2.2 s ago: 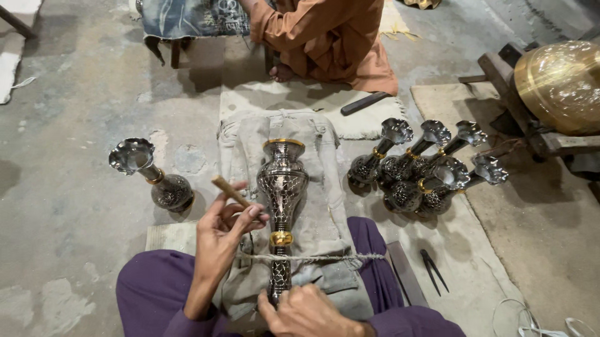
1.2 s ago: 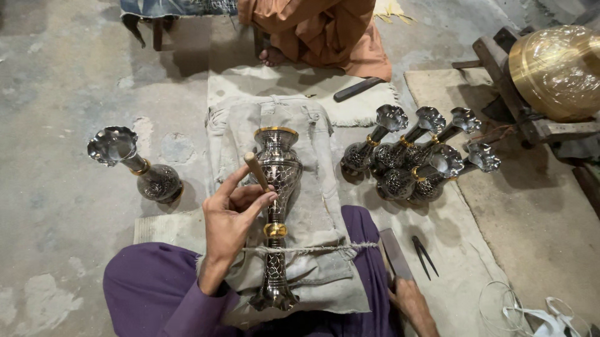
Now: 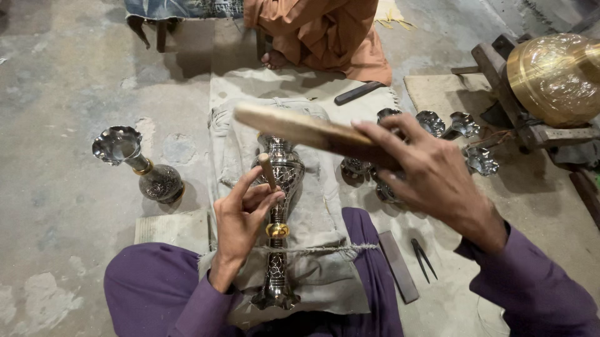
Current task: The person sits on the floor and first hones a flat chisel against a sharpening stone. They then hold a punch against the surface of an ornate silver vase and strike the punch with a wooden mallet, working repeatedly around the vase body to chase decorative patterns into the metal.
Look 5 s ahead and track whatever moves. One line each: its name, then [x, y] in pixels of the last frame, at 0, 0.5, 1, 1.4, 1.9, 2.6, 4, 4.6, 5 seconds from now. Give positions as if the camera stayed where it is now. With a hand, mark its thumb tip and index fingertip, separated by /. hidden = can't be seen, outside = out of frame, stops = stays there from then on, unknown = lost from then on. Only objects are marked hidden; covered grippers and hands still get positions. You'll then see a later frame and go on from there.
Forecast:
long flat wooden mallet: [337, 139] [357, 141] [349, 143] [338, 138] [361, 145] [330, 101] [337, 101] [362, 140] [345, 123]
right hand: [376, 163]/[364, 122] [369, 151]/[344, 122] [363, 154]/[343, 123] [375, 159]/[352, 111] [374, 152]/[339, 123] [377, 141]/[361, 90] [378, 140]/[357, 98] [378, 144]/[349, 125] [371, 134]/[352, 103]

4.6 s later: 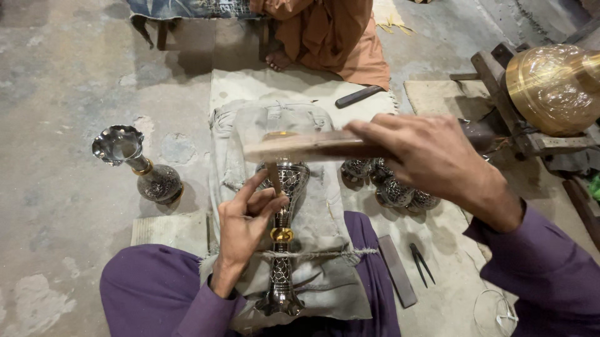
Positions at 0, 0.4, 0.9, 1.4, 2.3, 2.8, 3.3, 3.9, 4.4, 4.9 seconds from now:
long flat wooden mallet: [366, 144] [349, 127] [363, 138] [357, 142] [356, 135] [331, 103] [337, 119] [362, 128] [367, 134] [365, 139]
right hand: [382, 149]/[354, 130] [376, 139]/[357, 107] [375, 139]/[351, 121] [377, 145]/[342, 122] [371, 142]/[343, 119] [378, 130]/[351, 87] [374, 131]/[347, 103] [372, 144]/[340, 118] [381, 146]/[347, 122] [371, 151]/[344, 127]

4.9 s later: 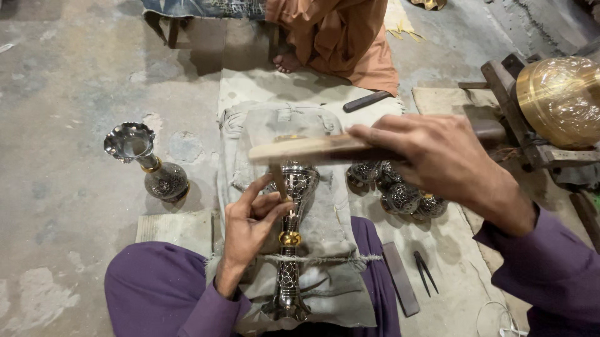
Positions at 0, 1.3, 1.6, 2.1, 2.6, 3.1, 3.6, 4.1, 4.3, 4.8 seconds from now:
small wooden-handled punch: [279, 182] [282, 181] [283, 181] [283, 186] [206, 177] [235, 219] [246, 230] [261, 183] [268, 178] [269, 181]
long flat wooden mallet: [375, 145] [360, 141] [353, 131] [375, 156] [403, 167] [342, 215] [244, 327] [342, 184] [356, 158] [356, 156]
left hand: [284, 206]/[274, 174] [283, 206]/[276, 172] [282, 207]/[276, 173] [280, 208]/[279, 175] [226, 193]/[200, 167] [253, 241]/[235, 209] [267, 247]/[242, 217] [271, 206]/[251, 172] [279, 198]/[267, 171] [280, 201]/[266, 173]
right hand: [381, 158]/[355, 133] [392, 158]/[371, 121] [390, 165]/[368, 123] [387, 170]/[358, 137] [378, 217]/[382, 193] [333, 282]/[339, 267] [305, 325]/[300, 300] [348, 247]/[357, 202] [374, 201]/[375, 157] [374, 170]/[354, 138]

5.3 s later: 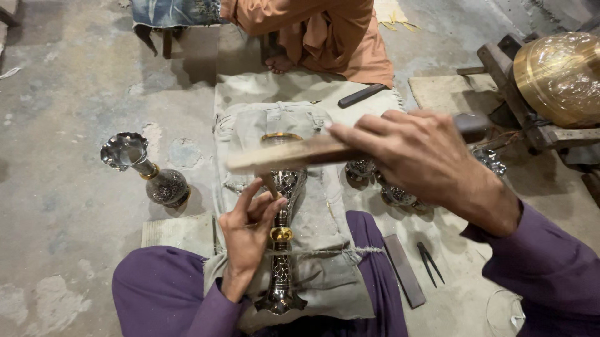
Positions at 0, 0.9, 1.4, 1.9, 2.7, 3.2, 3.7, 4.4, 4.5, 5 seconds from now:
small wooden-handled punch: [270, 184] [271, 183] [271, 181] [271, 181] [272, 180] [273, 179] [274, 177] [264, 179] [228, 182] [221, 205]
long flat wooden mallet: [356, 147] [369, 145] [346, 125] [351, 137] [355, 135] [350, 130] [335, 122] [345, 143] [323, 138] [360, 199]
left hand: [278, 203]/[264, 177] [279, 203]/[263, 178] [277, 200]/[264, 175] [281, 201]/[264, 177] [282, 201]/[264, 176] [281, 201]/[267, 174] [279, 199]/[266, 172] [270, 197]/[260, 174] [237, 196]/[234, 180] [241, 226]/[224, 198]
right hand: [366, 150]/[340, 121] [375, 144]/[349, 122] [389, 146]/[365, 112] [383, 147]/[360, 120] [386, 148]/[364, 120] [386, 151]/[365, 120] [375, 145]/[353, 116] [367, 150]/[334, 123] [360, 163]/[339, 129] [324, 256]/[333, 246]

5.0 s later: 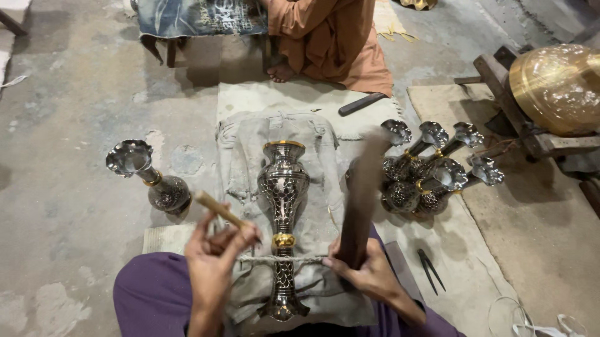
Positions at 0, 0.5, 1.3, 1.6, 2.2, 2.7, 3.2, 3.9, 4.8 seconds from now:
small wooden-handled punch: [223, 212] [244, 234] [268, 183] [277, 181] [291, 188] [290, 186] [290, 185] [293, 183] [285, 181]
long flat wooden mallet: [361, 206] [264, 292] [388, 227] [355, 186] [349, 166] [353, 158] [357, 160] [366, 163] [355, 142]
left hand: [243, 232]/[226, 205] [267, 253]/[242, 229] [276, 206]/[265, 173] [282, 204]/[273, 173] [288, 208]/[287, 179] [288, 208]/[285, 178] [285, 206]/[286, 176] [290, 206]/[288, 172] [285, 205]/[280, 174]
right hand: [325, 263]/[334, 253] [308, 319]/[306, 292] [328, 271]/[337, 262] [356, 241]/[356, 216] [366, 192]/[364, 155] [378, 178]/[373, 142] [385, 171]/[372, 141] [386, 174]/[368, 143] [387, 168]/[367, 125]

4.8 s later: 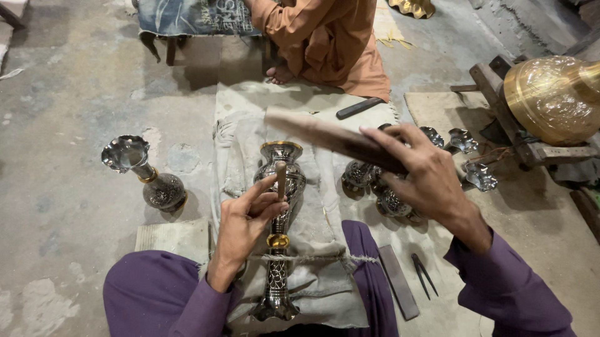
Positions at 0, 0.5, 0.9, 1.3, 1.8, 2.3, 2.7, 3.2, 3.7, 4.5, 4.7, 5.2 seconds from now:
long flat wooden mallet: [352, 144] [346, 144] [354, 142] [349, 147] [356, 146] [378, 153] [344, 120] [355, 141] [369, 152] [379, 152] [363, 147] [337, 117]
right hand: [383, 171]/[364, 128] [379, 162]/[358, 126] [388, 166]/[365, 124] [381, 169]/[355, 136] [384, 168]/[363, 133] [392, 166]/[362, 137] [375, 157]/[362, 111] [390, 155]/[366, 121] [387, 157]/[358, 134] [387, 155]/[359, 137] [382, 158]/[361, 138] [375, 154]/[360, 107]

